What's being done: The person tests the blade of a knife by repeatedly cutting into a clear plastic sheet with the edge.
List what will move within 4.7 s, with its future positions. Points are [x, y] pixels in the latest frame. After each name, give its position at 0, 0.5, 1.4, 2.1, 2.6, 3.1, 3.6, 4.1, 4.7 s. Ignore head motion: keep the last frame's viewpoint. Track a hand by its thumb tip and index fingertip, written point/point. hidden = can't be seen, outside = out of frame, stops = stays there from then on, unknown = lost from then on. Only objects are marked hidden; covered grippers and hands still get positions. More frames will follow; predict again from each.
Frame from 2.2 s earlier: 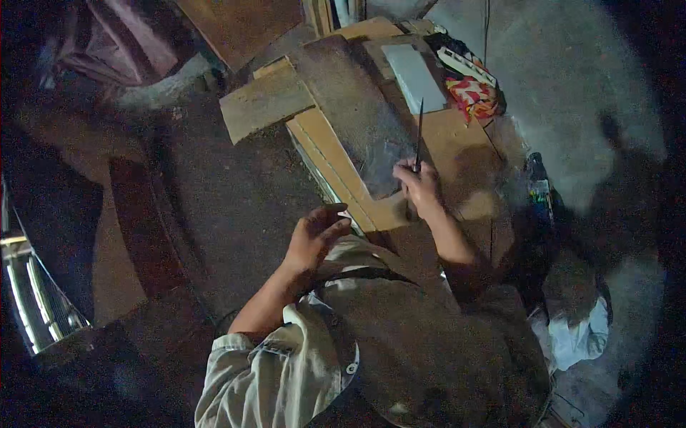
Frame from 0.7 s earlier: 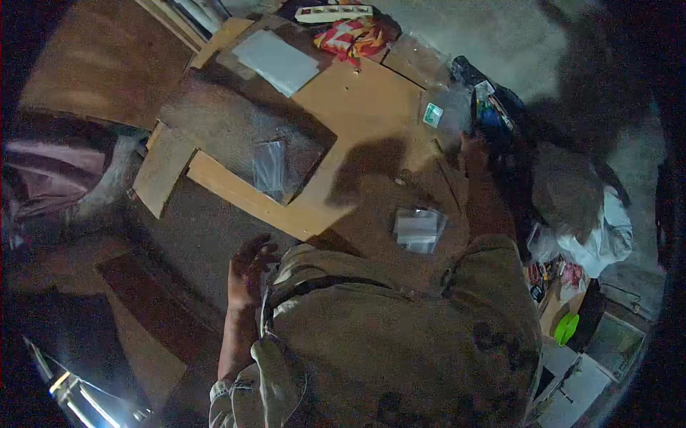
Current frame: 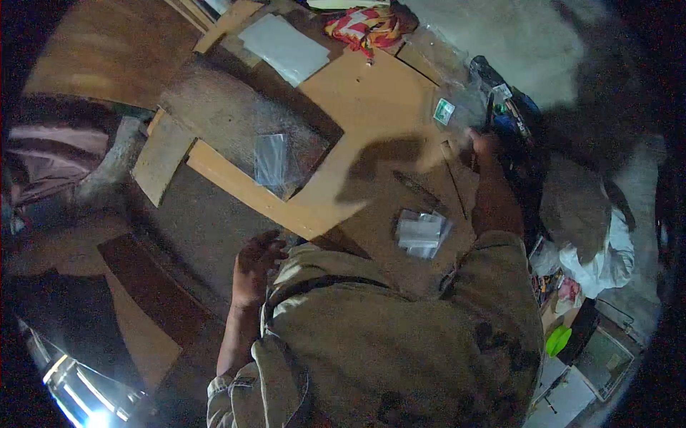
dark-bladed knife: [488, 124] [491, 129] [431, 172] [400, 171] [404, 170] [391, 170] [298, 224] [309, 212] [277, 221]
small clear plastic bag: [460, 140] [463, 146] [384, 160] [377, 170] [380, 177] [358, 193] [277, 254] [263, 246] [231, 250]
left hand: [273, 247]/[275, 234] [272, 249]/[275, 234] [228, 266]/[234, 254] [215, 272]/[222, 263] [232, 266]/[238, 256] [246, 260]/[254, 246] [251, 258]/[265, 247] [233, 252]/[240, 249] [199, 265]/[212, 260]
right hand: [468, 127]/[475, 126] [472, 132]/[476, 133] [404, 174]/[409, 167] [384, 183]/[391, 177] [395, 182]/[397, 177] [372, 192]/[371, 177] [297, 264]/[288, 248] [281, 248]/[286, 229] [252, 251]/[257, 232]

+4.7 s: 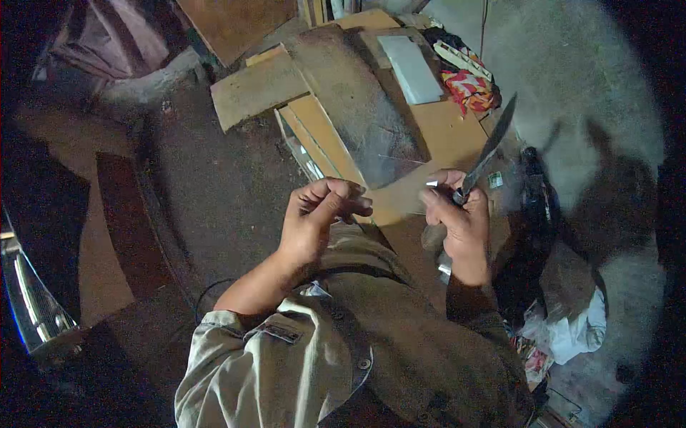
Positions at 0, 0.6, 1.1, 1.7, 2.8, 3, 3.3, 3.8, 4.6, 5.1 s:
dark-bladed knife: [472, 178] [466, 173] [466, 175] [461, 153] [433, 150] [433, 156] [419, 186] [428, 184] [425, 208] [408, 226]
small clear plastic bag: [399, 187] [387, 188] [391, 193] [387, 188] [371, 194] [358, 186] [367, 208] [373, 202] [347, 182] [340, 168]
left hand: [343, 188]/[355, 192] [343, 198]/[348, 190] [353, 210]/[354, 200] [377, 233]/[379, 209] [360, 223]/[376, 216] [356, 203]/[373, 201] [347, 196]/[360, 192] [354, 210]/[359, 204] [336, 182]/[344, 189] [324, 176]/[331, 181]
right hand: [426, 195]/[431, 183] [419, 193]/[426, 180] [420, 198]/[425, 180] [428, 164]/[420, 155] [394, 179]/[396, 160] [394, 183]/[393, 168] [377, 213]/[381, 202] [392, 203]/[393, 199] [411, 227]/[412, 216] [407, 240]/[413, 223]

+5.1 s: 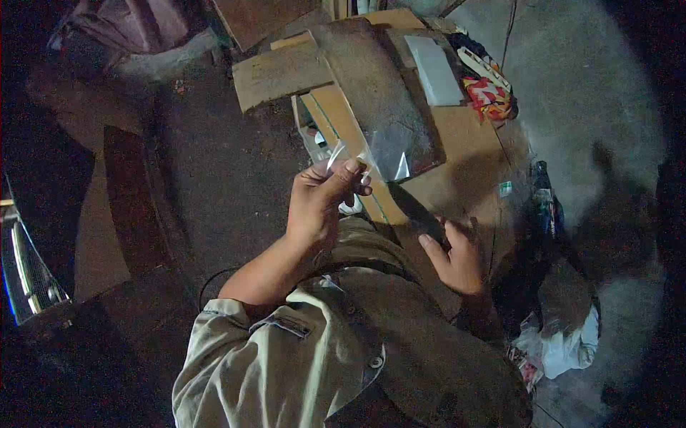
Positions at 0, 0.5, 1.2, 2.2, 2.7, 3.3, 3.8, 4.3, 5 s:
dark-bladed knife: [428, 224] [419, 202] [449, 202] [425, 214] [443, 221] [437, 224] [447, 224] [418, 219] [459, 174]
small clear plastic bag: [370, 158] [386, 187] [391, 247] [390, 219] [365, 210] [376, 218] [379, 212] [384, 230] [376, 243]
left hand: [354, 164]/[359, 171] [379, 198]/[381, 199] [387, 238]/[388, 236] [378, 201]/[383, 203] [354, 188]/[362, 199] [368, 201]/[374, 207] [362, 193]/[371, 206] [383, 220]/[386, 222] [382, 239]/[384, 239]
right hand: [425, 238]/[432, 222] [415, 217]/[425, 201] [432, 211]/[433, 198] [405, 208]/[405, 206] [440, 236]/[443, 222] [439, 239]/[446, 220] [453, 243]/[457, 219] [424, 235]/[434, 217] [447, 199]/[453, 188]

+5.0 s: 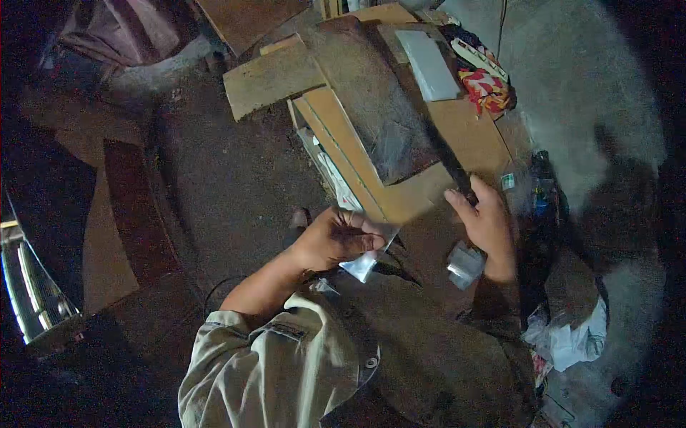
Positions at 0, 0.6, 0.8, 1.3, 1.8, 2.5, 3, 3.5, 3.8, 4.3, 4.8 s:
dark-bladed knife: [456, 173] [454, 172] [456, 169] [446, 154] [433, 114] [458, 191] [483, 194] [450, 209] [459, 191] [476, 194] [481, 196]
small clear plastic bag: [369, 251] [401, 213] [398, 208] [407, 183] [405, 146] [394, 145] stops
small clear plastic bag: hidden hidden hidden hidden hidden hidden [460, 203] [411, 210] [410, 198] [405, 198] [403, 194]
left hand: [378, 244]/[380, 244] [383, 238]/[388, 232] [380, 234]/[385, 231] [374, 221]/[376, 209] [373, 225]/[375, 210] [383, 230]/[384, 217] [381, 232]/[382, 218] [387, 201]/[390, 198] [380, 205]/[385, 204] [367, 196]/[376, 198] [357, 200]/[366, 197]
right hand: [443, 200]/[450, 187] [427, 183]/[426, 183] [429, 179]/[427, 178] [427, 153]/[427, 155] [422, 128]/[428, 124] [452, 209]/[459, 200] [466, 200]/[468, 196] [430, 222]/[435, 203] [424, 211]/[433, 186] [429, 208]/[435, 198] [430, 210]/[436, 197]

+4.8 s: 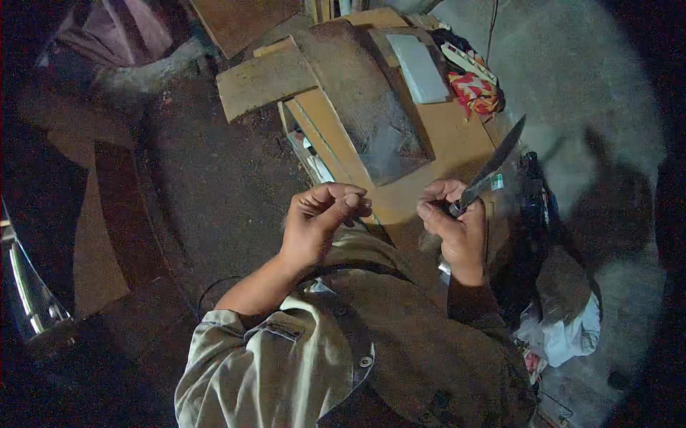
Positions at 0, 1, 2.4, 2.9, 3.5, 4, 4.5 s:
dark-bladed knife: [472, 192] [468, 193] [462, 167] [425, 153] [421, 176] [413, 207] [413, 209]
small clear plastic bag: [396, 192] [381, 206] [359, 179] [347, 204] [353, 209] [340, 182] [337, 179]
left hand: [351, 197]/[360, 195] [333, 196]/[349, 177] [310, 172]/[320, 167] [323, 203]/[325, 195] [342, 192]/[344, 205] [314, 165]/[325, 182] [316, 166]/[326, 178]
right hand: [423, 206]/[428, 194] [412, 204]/[424, 175] [402, 170]/[421, 137] [367, 182]/[379, 143] [377, 190]/[384, 161] [415, 229]/[418, 198] [423, 230]/[430, 201]

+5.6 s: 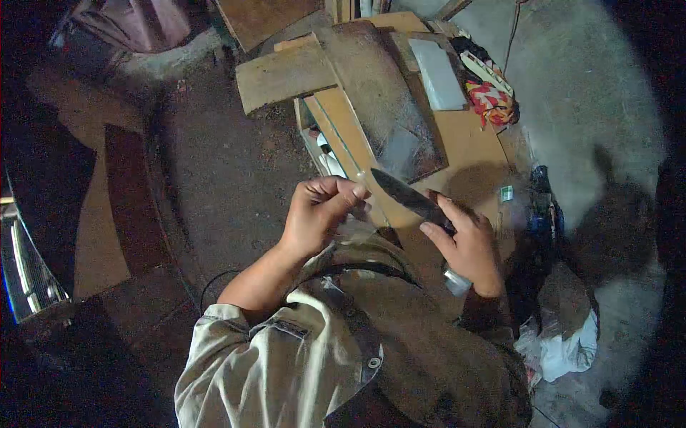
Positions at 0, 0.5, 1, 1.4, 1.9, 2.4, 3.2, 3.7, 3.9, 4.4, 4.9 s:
dark-bladed knife: [423, 208] [410, 207] [466, 182] [459, 194] [453, 194] [450, 196] [427, 201] [422, 204] [420, 206] [455, 170] [437, 199]
small clear plastic bag: [361, 201] [370, 242] [370, 238] [404, 216] [399, 213] [384, 189] [388, 204] [386, 221] [388, 228] [379, 249] [396, 235]
left hand: [360, 189]/[364, 199] [384, 226]/[384, 223] [380, 223]/[382, 224] [381, 217]/[386, 215] [380, 215]/[383, 217] [364, 192]/[369, 200] [380, 217]/[384, 217] [378, 221]/[378, 217] [382, 225]/[382, 223] [379, 239]/[380, 238] [387, 233]/[390, 233]
right hand: [426, 225]/[437, 195] [416, 224]/[424, 194] [447, 202]/[453, 187] [423, 207]/[424, 203] [418, 202]/[416, 198] [430, 214]/[432, 195] [425, 218]/[435, 193] [423, 217]/[435, 193] [423, 219]/[435, 193] [449, 195]/[462, 170] [409, 212]/[410, 207]

